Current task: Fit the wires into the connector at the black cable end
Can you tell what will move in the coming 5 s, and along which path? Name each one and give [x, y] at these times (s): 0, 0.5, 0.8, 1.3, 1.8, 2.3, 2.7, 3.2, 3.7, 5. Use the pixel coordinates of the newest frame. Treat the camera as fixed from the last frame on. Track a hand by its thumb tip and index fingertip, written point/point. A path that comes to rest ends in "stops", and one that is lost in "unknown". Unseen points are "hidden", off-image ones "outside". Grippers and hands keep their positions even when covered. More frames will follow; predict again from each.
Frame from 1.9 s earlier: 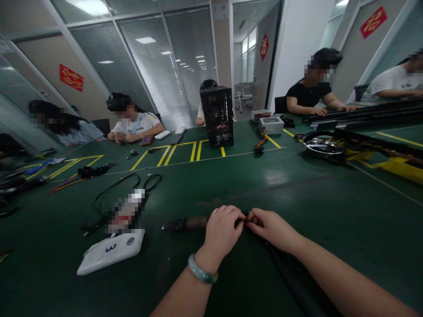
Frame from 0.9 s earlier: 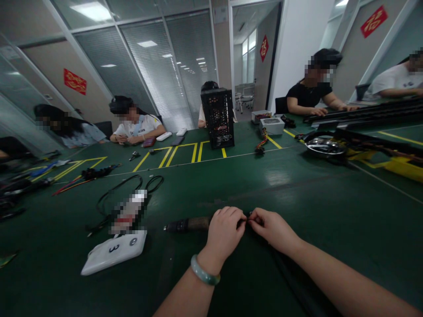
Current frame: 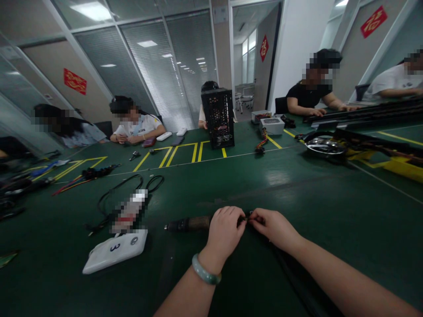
right hand: [253, 221]/[252, 223] [252, 221]/[252, 224] [252, 222]/[251, 223] [252, 225]/[251, 223] [255, 220]/[255, 223] [255, 220]/[255, 222] [253, 220]/[253, 222] [251, 219]/[250, 219] [249, 217]/[246, 206] [253, 220]/[246, 214]

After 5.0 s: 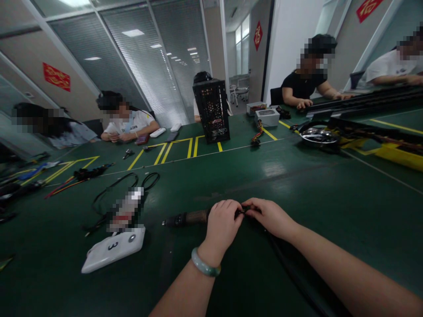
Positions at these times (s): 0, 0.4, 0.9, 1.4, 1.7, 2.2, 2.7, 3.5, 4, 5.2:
right hand: [248, 211]/[242, 206] [247, 214]/[247, 209] [248, 212]/[248, 214] stops

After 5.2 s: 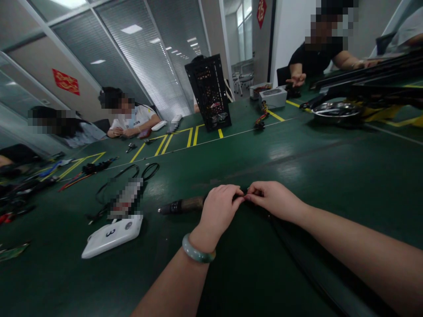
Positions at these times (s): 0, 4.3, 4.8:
left hand: [242, 199]/[242, 195] [258, 216]/[250, 184] [257, 219]/[249, 186]

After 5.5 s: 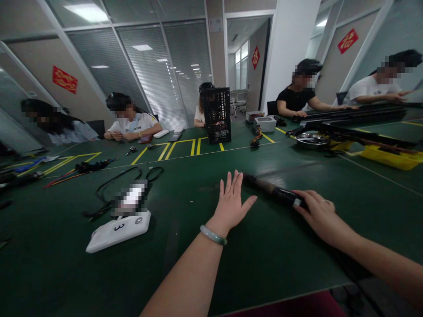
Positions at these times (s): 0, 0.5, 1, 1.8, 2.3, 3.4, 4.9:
black cable with cylindrical black-and-brown end piece: [274, 191] [207, 198] [211, 197] [209, 199] stops
left hand: [255, 198]/[243, 173] [241, 187]/[241, 174] [246, 198]/[249, 190] [242, 199]/[242, 195] stops
right hand: [298, 205]/[294, 193] [242, 196]/[237, 184] [259, 207]/[261, 204] [257, 205]/[252, 202] [255, 198]/[254, 200] [251, 199]/[248, 201] [250, 198]/[250, 199]

